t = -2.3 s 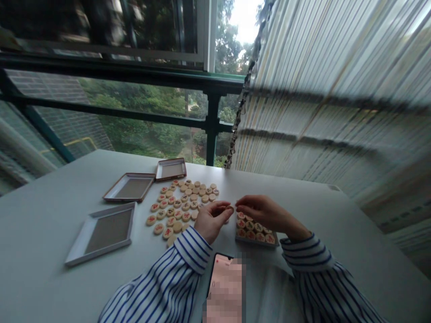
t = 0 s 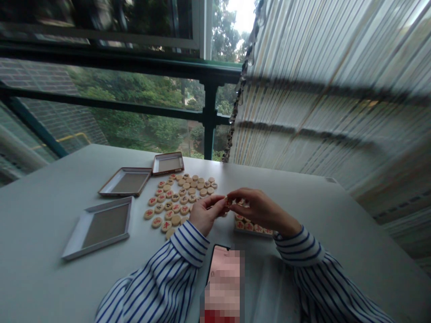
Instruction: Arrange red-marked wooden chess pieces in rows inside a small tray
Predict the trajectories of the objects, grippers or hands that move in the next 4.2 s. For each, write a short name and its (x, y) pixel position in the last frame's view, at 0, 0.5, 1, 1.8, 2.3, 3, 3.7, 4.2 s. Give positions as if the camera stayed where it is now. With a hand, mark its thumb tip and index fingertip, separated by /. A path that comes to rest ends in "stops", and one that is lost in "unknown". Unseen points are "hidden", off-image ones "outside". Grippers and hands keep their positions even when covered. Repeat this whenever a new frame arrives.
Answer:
round wooden chess piece with red character: (229, 202) (231, 201) (245, 196) (248, 200) stops
left hand: (228, 200)/(226, 198) (230, 202)/(228, 200) (234, 217)/(237, 212) (235, 227)/(239, 221) stops
right hand: (232, 206)/(226, 201) (233, 206)/(228, 201) (244, 198)/(241, 195) (251, 202)/(252, 203) (251, 202)/(252, 204) (251, 201)/(253, 204) (251, 202)/(251, 205) (248, 202)/(249, 204)

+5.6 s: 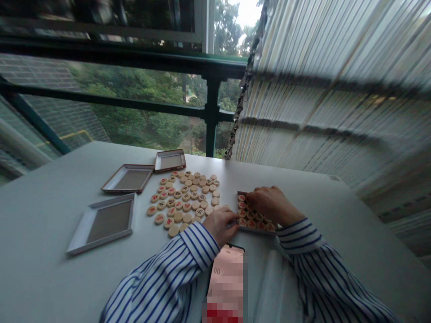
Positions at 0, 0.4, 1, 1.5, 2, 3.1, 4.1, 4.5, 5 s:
left hand: (237, 224)/(242, 219) (238, 225)/(241, 219) (237, 225)/(242, 219) (237, 224)/(242, 219) (237, 225)/(241, 219) (237, 225)/(242, 219) (201, 167)/(200, 163) (177, 174)/(179, 167) (170, 177)/(173, 169)
right hand: (253, 201)/(252, 203) (253, 201)/(252, 203) (251, 200)/(249, 201) (249, 201)/(249, 203) (246, 204)/(248, 206) (250, 201)/(250, 202) (257, 188)/(252, 188) (240, 187)/(236, 186) (189, 179)/(190, 177)

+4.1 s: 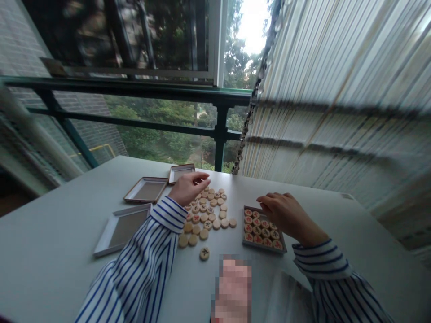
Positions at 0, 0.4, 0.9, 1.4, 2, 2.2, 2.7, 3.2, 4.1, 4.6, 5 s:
round wooden chess piece: hidden hidden hidden (194, 191) (193, 188) (192, 183) (192, 181) (194, 184) hidden hidden hidden
left hand: (211, 182)/(209, 178) (188, 187)/(190, 181) (182, 190)/(185, 182) (179, 185)/(181, 180) (180, 182)/(187, 178) (185, 184)/(191, 179) (194, 186)/(198, 178) (191, 186)/(193, 184) (190, 194)/(191, 196) stops
right hand: (263, 204)/(258, 203) (246, 202)/(243, 200) (199, 193)/(200, 190) (194, 192)/(197, 193) (192, 188)/(194, 189) (192, 183)/(195, 185) (195, 181)/(196, 182) (196, 179)/(197, 181) (203, 198)/(204, 198) stops

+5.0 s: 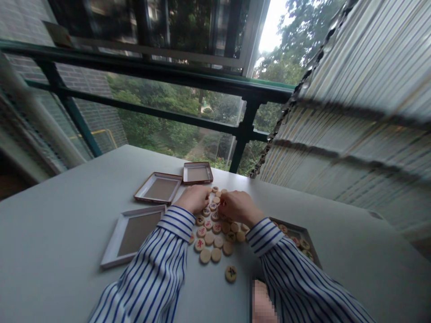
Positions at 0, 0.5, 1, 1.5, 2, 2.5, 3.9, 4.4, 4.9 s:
round wooden chess piece with red character: (221, 205) (224, 190) (222, 187) (221, 187) (222, 184) (225, 182) (265, 204) (289, 211) (291, 215)
left hand: (207, 200)/(208, 202) (217, 196)/(218, 187) (226, 192)/(225, 189) (223, 191)/(222, 187) (225, 188)/(225, 186) (225, 182)/(224, 182) (268, 202)/(266, 200) (292, 208)/(291, 209) (294, 210)/(292, 212)
right hand: (222, 206)/(223, 204) (223, 189)/(223, 190) (226, 186)/(223, 187) (225, 186)/(222, 188) (225, 183)/(223, 185) (230, 182)/(226, 182) (291, 212)/(283, 209) (302, 211)/(294, 207) (296, 214)/(287, 213)

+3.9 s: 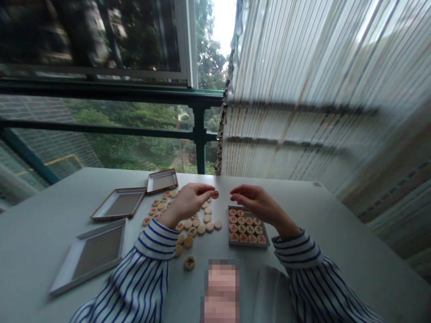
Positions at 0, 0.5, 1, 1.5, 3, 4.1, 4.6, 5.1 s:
round wooden chess piece with red character: (215, 195) (235, 196) (237, 198) (237, 193) (240, 196) (253, 208) (249, 212) (249, 212)
left hand: (215, 192)/(217, 191) (235, 192)/(237, 194) (237, 194)/(238, 197) (239, 197)/(236, 193) (238, 195)/(238, 196) (231, 202)/(231, 200) stops
right hand: (233, 196)/(229, 195) (244, 194)/(240, 192) (239, 197)/(235, 198) (239, 194)/(236, 192) (240, 202)/(237, 196) (251, 210)/(253, 212) (250, 213)/(252, 214) (250, 213)/(252, 214)

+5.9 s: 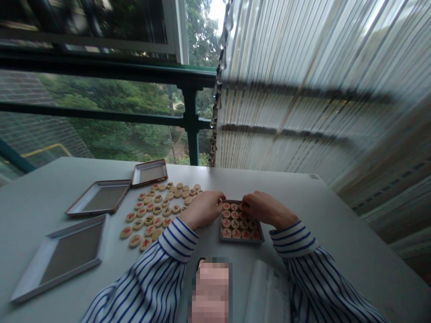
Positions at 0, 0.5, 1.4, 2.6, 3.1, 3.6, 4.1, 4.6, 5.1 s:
left hand: (222, 202)/(226, 200) (222, 204)/(227, 201) (221, 204)/(226, 201) (216, 189)/(218, 187) (187, 176)/(188, 175) (157, 175)/(159, 177) (148, 184)/(150, 181) (142, 185)/(152, 182) (141, 188)/(151, 183)
right hand: (244, 206)/(247, 209) (246, 207)/(247, 209) (246, 207)/(246, 211) (246, 194)/(247, 198) (245, 194)/(246, 198) (236, 194)/(233, 195) (199, 186)/(198, 185) (164, 186)/(162, 182) (159, 187)/(159, 188)

